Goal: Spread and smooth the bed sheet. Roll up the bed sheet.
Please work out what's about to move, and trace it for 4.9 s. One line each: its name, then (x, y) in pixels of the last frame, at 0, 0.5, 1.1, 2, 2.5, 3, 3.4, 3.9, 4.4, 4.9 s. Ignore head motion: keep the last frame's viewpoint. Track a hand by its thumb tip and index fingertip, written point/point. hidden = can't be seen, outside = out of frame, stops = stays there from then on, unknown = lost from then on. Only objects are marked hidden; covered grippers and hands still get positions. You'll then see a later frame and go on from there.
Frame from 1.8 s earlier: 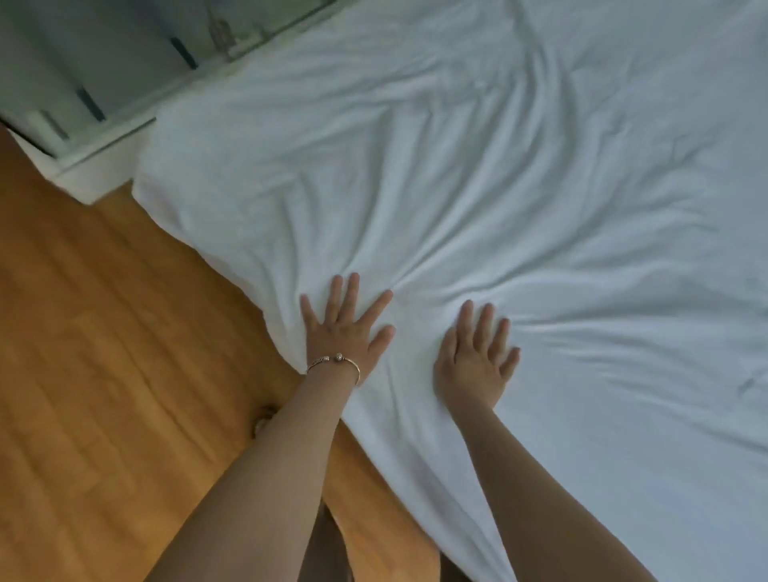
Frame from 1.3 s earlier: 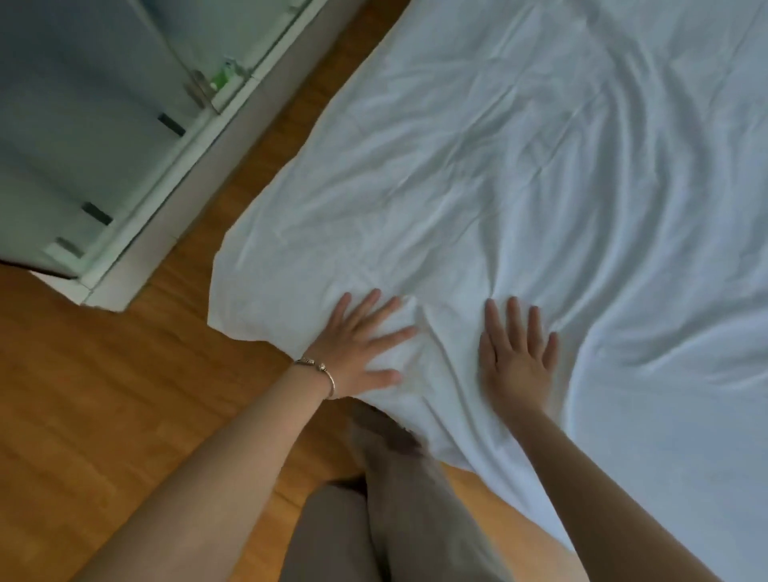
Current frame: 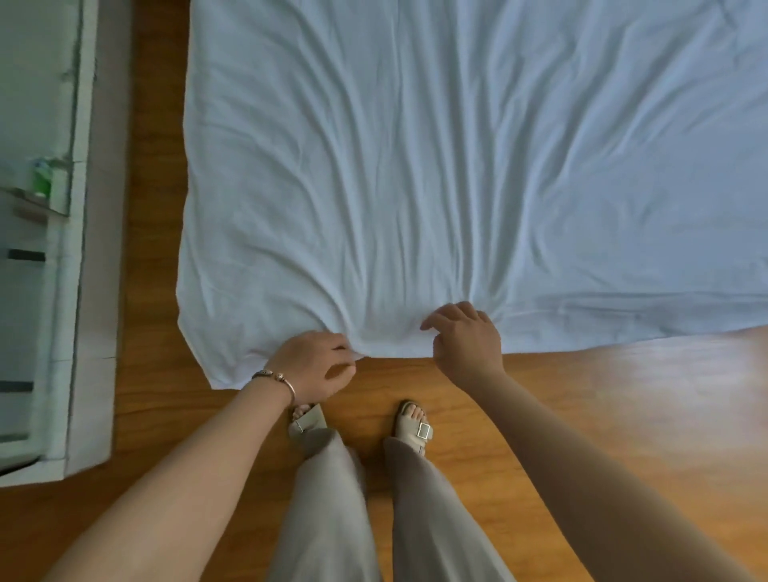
white bed sheet: (456, 168) (332, 118) (571, 191) (571, 191) outside outside outside outside outside outside
left hand: (357, 363)/(357, 365) (190, 257)/(207, 241) (132, 13)/(143, 34) outside outside outside outside outside outside outside
right hand: (445, 336)/(424, 321) (287, 222)/(293, 186) (213, 63)/(243, 59) outside outside outside outside outside outside outside

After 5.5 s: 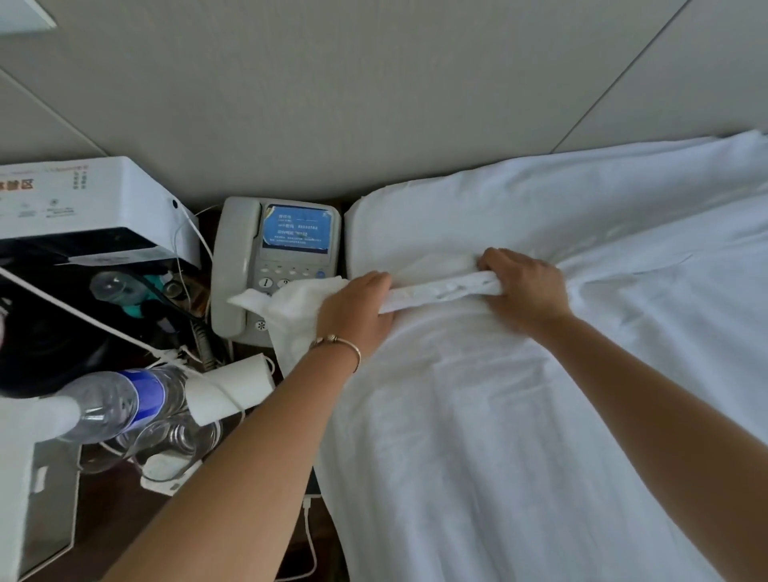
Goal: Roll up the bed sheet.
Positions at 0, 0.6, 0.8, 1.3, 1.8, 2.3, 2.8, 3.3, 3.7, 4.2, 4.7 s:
white bed sheet: (528, 408) (542, 421) (539, 424) (557, 484) (559, 519) (566, 527) outside outside outside outside outside
left hand: (395, 299)/(391, 294) (410, 317)/(383, 252) (412, 323)/(394, 272) (424, 359)/(401, 332) (438, 394)/(404, 344) (437, 418)/(417, 368) (444, 470)/(418, 462) (465, 511)/(430, 421) (465, 529)/(429, 469) outside/(454, 545) outside/(473, 542)
right hand: (477, 288)/(486, 274) (453, 288)/(485, 255) (463, 309)/(473, 260) (482, 347)/(481, 309) (472, 388)/(489, 368) (454, 415)/(462, 364) (450, 493)/(488, 426) (463, 494)/(476, 461) (487, 509)/(495, 441) outside/(547, 567) outside

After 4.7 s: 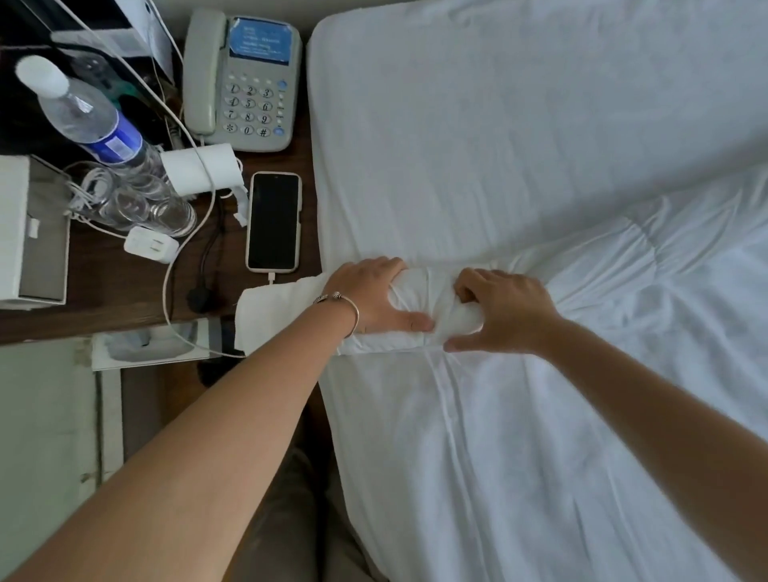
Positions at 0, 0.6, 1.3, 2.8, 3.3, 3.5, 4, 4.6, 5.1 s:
white bed sheet: (540, 384) (544, 440) (537, 488) outside outside outside outside outside outside
left hand: (435, 325)/(406, 277) (437, 380)/(413, 317) (464, 395)/(430, 344) (487, 514)/(457, 430) (494, 508)/(461, 450) (502, 525)/(464, 447) outside/(489, 502) outside/(494, 502) outside/(494, 569)
right hand: (441, 343)/(466, 300) (445, 356)/(468, 310) (455, 394)/(498, 375) (496, 525)/(495, 427) (473, 525)/(504, 466) (473, 530)/(513, 487) outside/(517, 517) outside/(530, 544) outside

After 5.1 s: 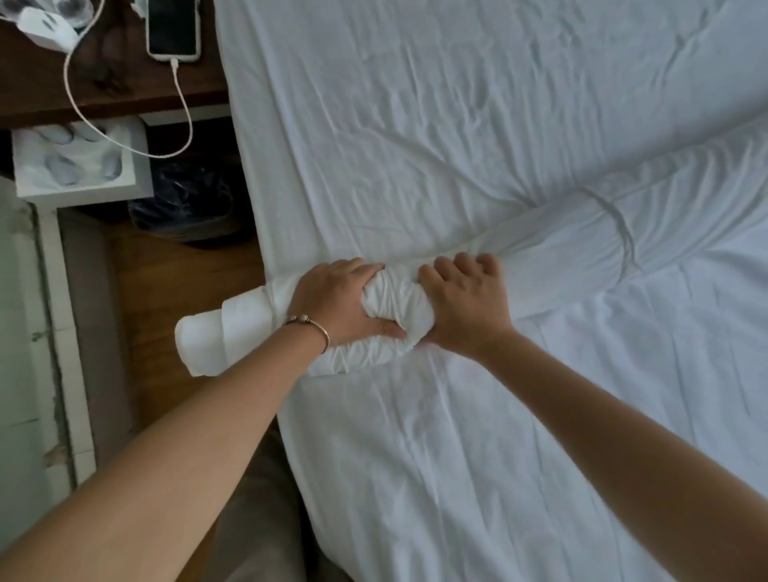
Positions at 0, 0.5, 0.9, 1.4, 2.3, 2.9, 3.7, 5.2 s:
white bed sheet: (540, 336) (501, 373) (548, 373) (523, 433) (559, 482) (549, 551) outside outside
left hand: (406, 333)/(381, 264) (409, 367)/(386, 286) (431, 360)/(400, 283) (440, 414)/(401, 342) (432, 467)/(405, 375) (453, 534)/(415, 469) outside/(465, 504) outside
right hand: (407, 339)/(433, 287) (398, 347)/(415, 280) (404, 367)/(445, 328) (442, 427)/(440, 342) (432, 446)/(471, 428) (450, 527)/(446, 414) (471, 571)/(512, 558) outside

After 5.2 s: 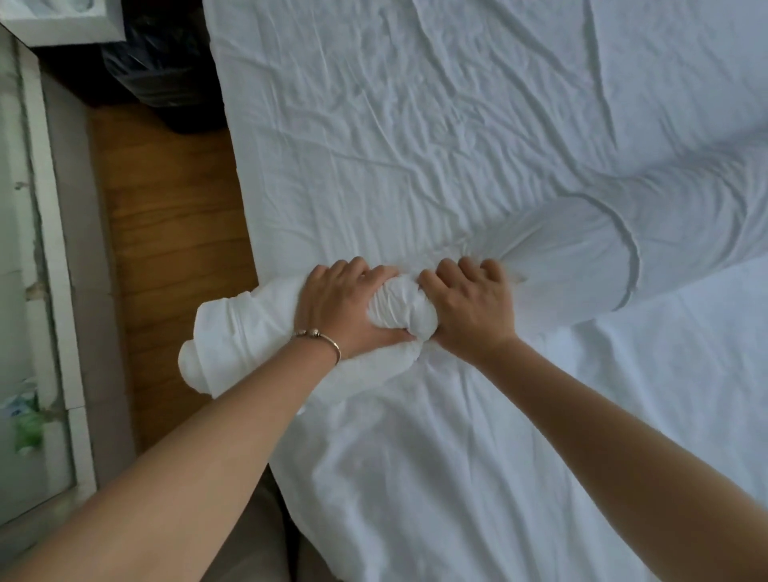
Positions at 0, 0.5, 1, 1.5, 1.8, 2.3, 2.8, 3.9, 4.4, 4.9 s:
white bed sheet: (540, 324) (516, 391) (548, 390) (523, 454) (562, 419) (590, 503) (556, 543) outside outside outside
left hand: (416, 338)/(391, 277) (431, 378)/(402, 320) (421, 391)/(397, 309) (436, 429)/(397, 372) (450, 472)/(413, 401) (458, 510)/(429, 416) (463, 556)/(445, 491) outside/(472, 575) outside outside
right hand: (428, 315)/(436, 289) (419, 381)/(422, 291) (431, 361)/(454, 344) (438, 433)/(409, 315) (432, 457)/(442, 371) (473, 455)/(475, 439) (485, 558)/(449, 424) outside/(478, 513) outside outside

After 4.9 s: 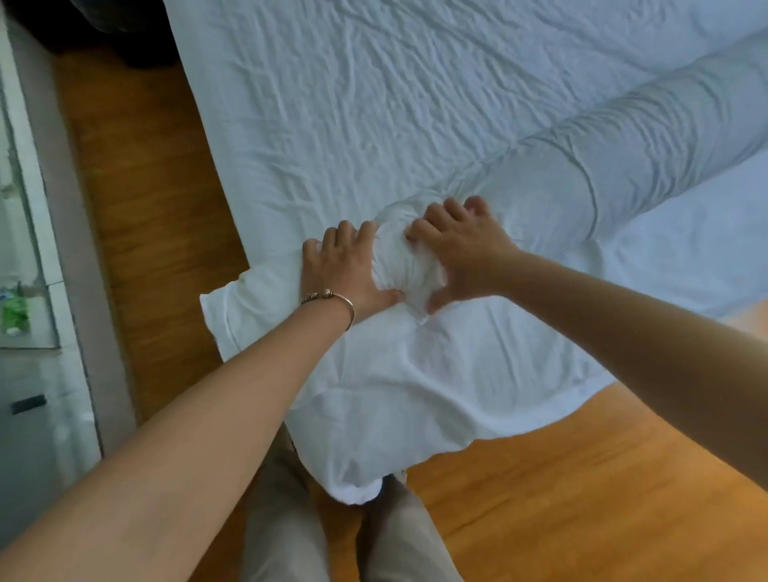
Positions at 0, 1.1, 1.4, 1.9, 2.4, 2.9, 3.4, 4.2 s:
white bed sheet: (504, 240) (560, 289) (566, 307) (561, 299) (562, 292) (595, 292) (583, 341) (533, 333)
left hand: (404, 295)/(373, 229) (438, 383)/(406, 318) (428, 369)/(414, 281) (430, 397)/(458, 301) (441, 360)/(518, 351) (455, 385)/(513, 406) (480, 441)/(491, 421) (509, 496)/(540, 534)
right hand: (431, 309)/(419, 235) (458, 375)/(431, 271) (459, 392)/(455, 307) (451, 382)/(470, 317) (464, 358)/(491, 338) (400, 316)/(437, 435) (423, 382)/(436, 441) (453, 419)/(431, 436)

